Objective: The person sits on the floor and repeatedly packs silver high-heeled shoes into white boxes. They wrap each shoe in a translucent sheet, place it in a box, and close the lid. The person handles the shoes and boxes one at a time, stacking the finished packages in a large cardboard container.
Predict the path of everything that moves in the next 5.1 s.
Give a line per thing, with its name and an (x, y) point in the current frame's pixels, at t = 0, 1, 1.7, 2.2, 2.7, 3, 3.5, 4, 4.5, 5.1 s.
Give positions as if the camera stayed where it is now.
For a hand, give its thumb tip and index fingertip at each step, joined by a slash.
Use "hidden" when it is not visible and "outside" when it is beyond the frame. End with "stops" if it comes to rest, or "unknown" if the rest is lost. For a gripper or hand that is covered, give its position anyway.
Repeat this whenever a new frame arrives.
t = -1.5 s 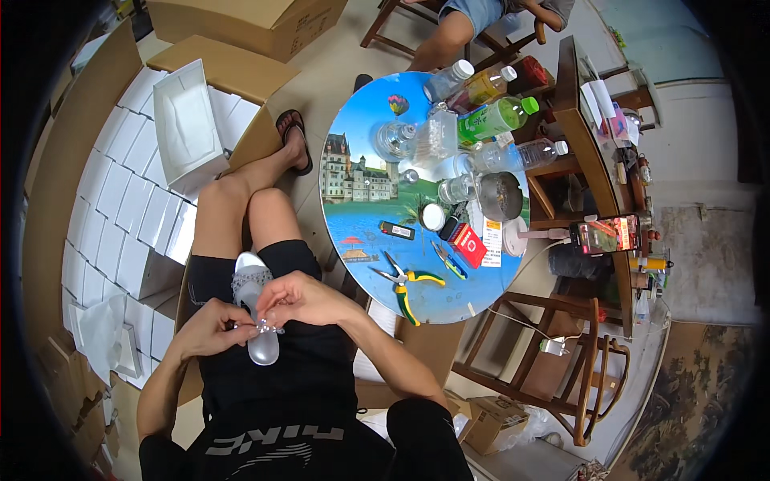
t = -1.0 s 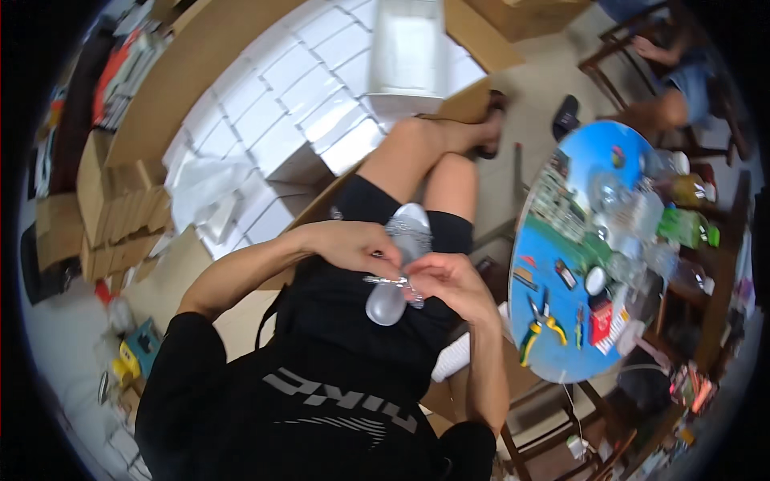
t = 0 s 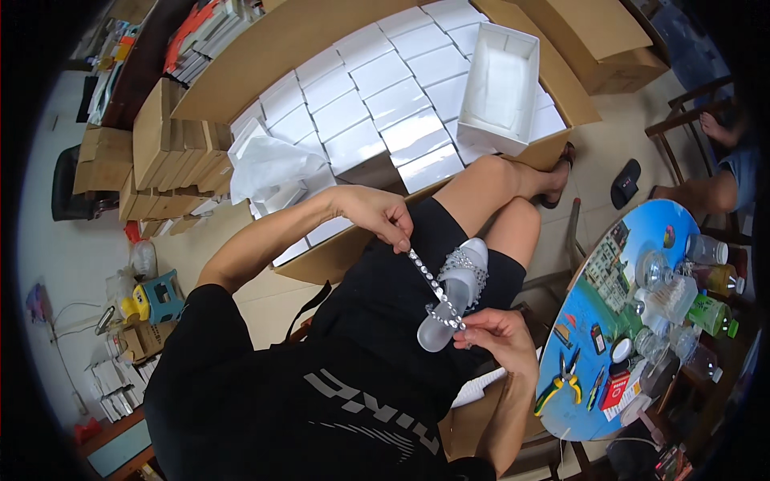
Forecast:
silver high-heeled shoe: (454, 295) (458, 281) (472, 253) (469, 304) (484, 293) (456, 311) (454, 299) (466, 274) (467, 271) (483, 271)
left hand: (405, 250)/(392, 255) (429, 308)/(439, 318) (435, 318)/(426, 283) (466, 308)/(438, 318) (469, 315)/(477, 322) (443, 270)/(469, 282) (432, 285)/(474, 252) (435, 274)/(472, 230) (447, 246)/(489, 242) (444, 235)/(473, 256)
right hand: (467, 332)/(460, 322) (488, 335)/(486, 295) (475, 315)/(481, 314) (483, 347)/(492, 340) (489, 298)/(497, 276) (546, 277)/(511, 279) (554, 266)/(527, 246) (499, 270)/(529, 247) (531, 245)/(516, 237) (490, 304)/(500, 278)

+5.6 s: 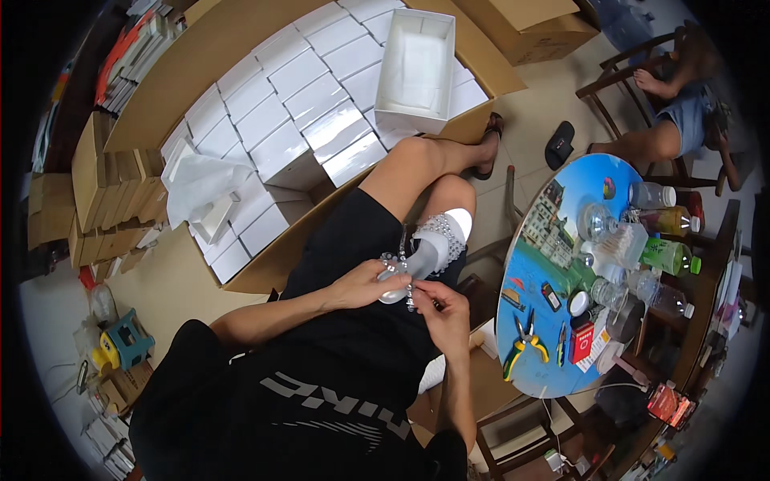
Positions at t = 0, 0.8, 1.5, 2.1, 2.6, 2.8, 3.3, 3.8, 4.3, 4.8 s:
silver high-heeled shoe: (426, 255) (416, 252) (391, 178) (419, 219) (407, 216) (455, 224) (414, 221) (380, 187) (403, 196) (410, 209)
small white foam insert: (436, 244) (421, 242) (390, 179) (425, 219) (510, 273) (407, 236) (468, 204) (381, 260) (395, 217) (417, 200)
left hand: (406, 284)/(404, 285) (366, 285)/(377, 275) (357, 244)/(358, 232) (378, 278)/(379, 265) (379, 274)/(367, 260) (382, 279)/(375, 262) (382, 271)/(373, 254) (323, 216)/(356, 217) (376, 261)/(372, 249) (393, 261)/(391, 256)
right hand: (417, 294)/(415, 286) (398, 269)/(399, 250) (385, 278)/(392, 252) (435, 237)/(446, 221) (515, 283)/(520, 256) (455, 263)/(447, 234) (477, 256)/(473, 220) (410, 263)/(402, 246) (420, 234)/(413, 215) (435, 208)/(440, 185)

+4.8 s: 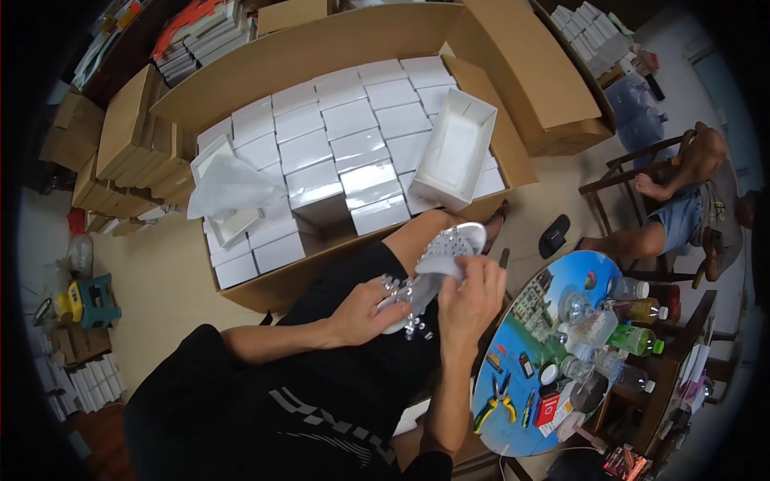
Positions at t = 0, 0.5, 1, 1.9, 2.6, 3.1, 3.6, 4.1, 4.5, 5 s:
silver high-heeled shoe: (431, 272) (427, 260) (439, 264) (444, 268) (460, 258) (519, 265) (537, 241) (487, 243) (440, 333) (402, 330)
white shoe box: (455, 148) (455, 148) (455, 148) (455, 148) (455, 148) (453, 143) (440, 148) (437, 142) stops
translucent white wrapping bag: (455, 152) (455, 152) (455, 152) (455, 152) (455, 152) (455, 152) (444, 143) (456, 133) (427, 218) (422, 240)
small white foam insert: (440, 266) (475, 287) (441, 266) (461, 256) (471, 243) (479, 239) (488, 234) (497, 230) (442, 325) (396, 318)
left hand: (407, 312)/(404, 307) (406, 299)/(402, 297) (416, 319)/(408, 304) (422, 322)/(416, 307) (416, 281)/(414, 270) (424, 194)/(428, 190) (446, 178)/(439, 166) (441, 157)/(442, 157) (394, 282)/(397, 277) (375, 279)/(380, 276)
right hand: (452, 276)/(462, 258) (477, 294)/(495, 286) (454, 268)/(477, 242) (463, 246)/(497, 232) (453, 289)/(448, 268) (521, 278)/(516, 247) (534, 243)/(516, 216) (478, 271)/(475, 249) (425, 370)/(434, 344) (390, 363)/(408, 336)

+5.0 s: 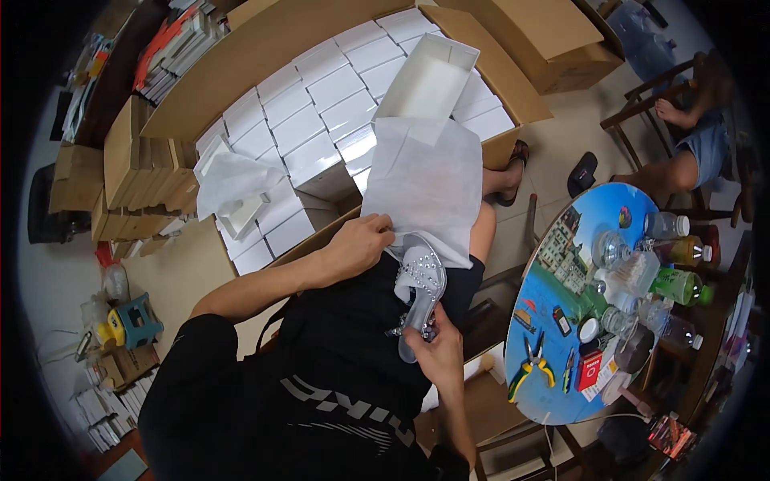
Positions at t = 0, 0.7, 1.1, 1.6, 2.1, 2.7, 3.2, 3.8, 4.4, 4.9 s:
silver high-heeled shoe: (420, 292) (453, 276) (435, 260) (452, 226) (458, 235) (445, 218) (401, 196) hidden hidden hidden
translucent white wrapping bag: (423, 190) (437, 194) (444, 203) (448, 245) (443, 247) (438, 233) (371, 188) (380, 291) (399, 282) (403, 315)
shoe wrapped in translucent bag: (235, 180) (235, 180) (235, 180) (235, 180) (235, 180) (235, 180) (235, 180) (235, 184) (271, 153) (417, 103)
left hand: (383, 242)/(388, 237) (390, 277)/(422, 263) (407, 269)/(423, 242) (430, 350)/(460, 352) (406, 271)/(411, 257) (411, 257)/(436, 232) (390, 196)/(400, 176) (248, 187)/(215, 203) (268, 157)/(271, 157) (400, 132)/(397, 131)
right hand: (409, 330)/(428, 298) (474, 269)/(462, 249) (457, 254)/(456, 237) (446, 235)/(483, 205) (441, 254)/(503, 207) (430, 297)/(471, 257) (472, 281)/(550, 247) (462, 278)/(475, 274) (449, 300)/(459, 296) (432, 326)/(442, 320)

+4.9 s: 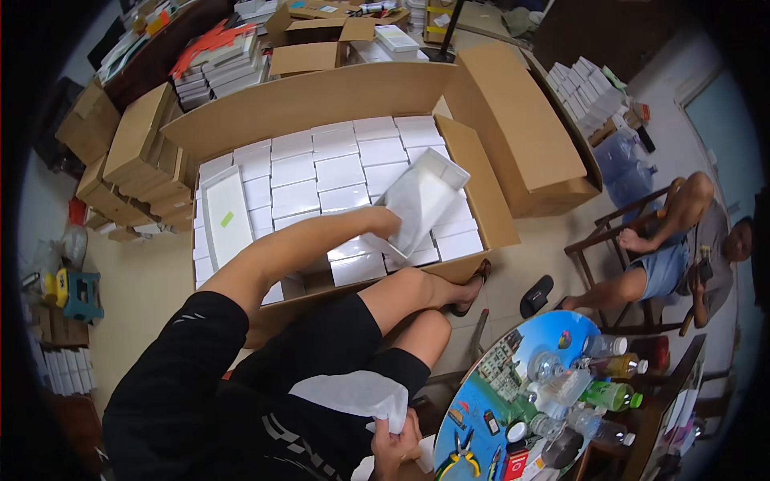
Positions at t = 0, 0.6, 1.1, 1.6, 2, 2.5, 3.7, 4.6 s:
translucent white wrapping bag: (357, 396) (332, 367) (337, 354) (343, 362) (343, 373) (347, 375) (461, 243) (418, 196)
translucent white packing sheet: hidden (404, 476) (359, 453) (373, 460) (419, 441) (390, 270) (423, 194) hidden
left hand: (385, 234)/(382, 232) (357, 360)/(379, 365) (361, 339)/(371, 346) (365, 348)/(376, 354) (376, 360)/(401, 362) (359, 269)/(365, 233) (422, 226)/(415, 217) (340, 226)/(345, 218)
right hand: (378, 410)/(387, 407) (363, 386)/(369, 375) (368, 446)/(366, 450) (371, 452)/(373, 455) (401, 445)/(410, 444) (382, 330)/(404, 313) (503, 238)/(507, 230) (464, 164)/(496, 155)

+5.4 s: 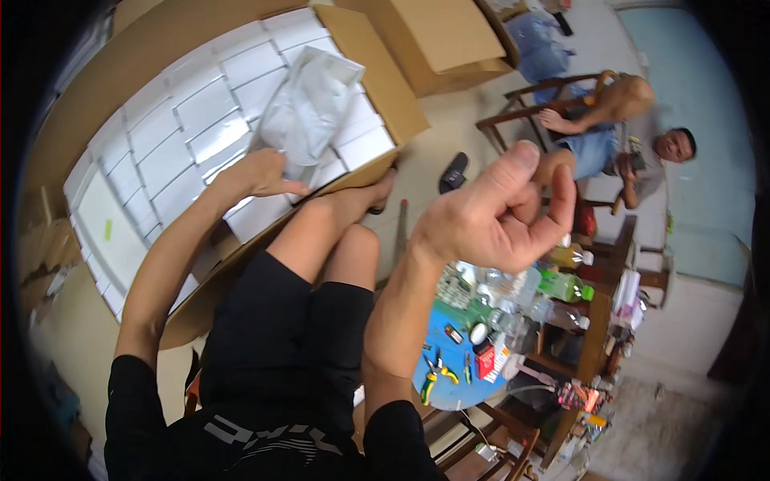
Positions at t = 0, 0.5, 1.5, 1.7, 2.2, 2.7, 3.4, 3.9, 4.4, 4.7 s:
white shoe box: (307, 118) (306, 114) (301, 114) (303, 120) (295, 122) (242, 289) (258, 266) (241, 255) (206, 261) (206, 253)
white shoe box lid: (108, 228) (108, 228) (299, 107) (302, 119) (297, 119) (250, 252) (260, 233) (237, 223) (202, 233) (195, 232)
left hand: (303, 196)/(268, 173) (291, 195)/(271, 185) (265, 100)/(266, 88) (278, 107)/(275, 96) (267, 113)/(264, 100) (164, 253)/(160, 242) (236, 299)/(189, 250) (228, 277)/(183, 236) (165, 271)/(171, 240) (185, 220)/(179, 204)
right hand: (522, 142)/(560, 165) (295, 145)/(308, 136) (306, 125)/(347, 119) (323, 134)/(342, 129) (306, 141)/(327, 122) (266, 236)/(255, 244) (263, 197)/(265, 219) (238, 196)/(249, 187) (212, 255)/(206, 219) (205, 245)/(215, 218)

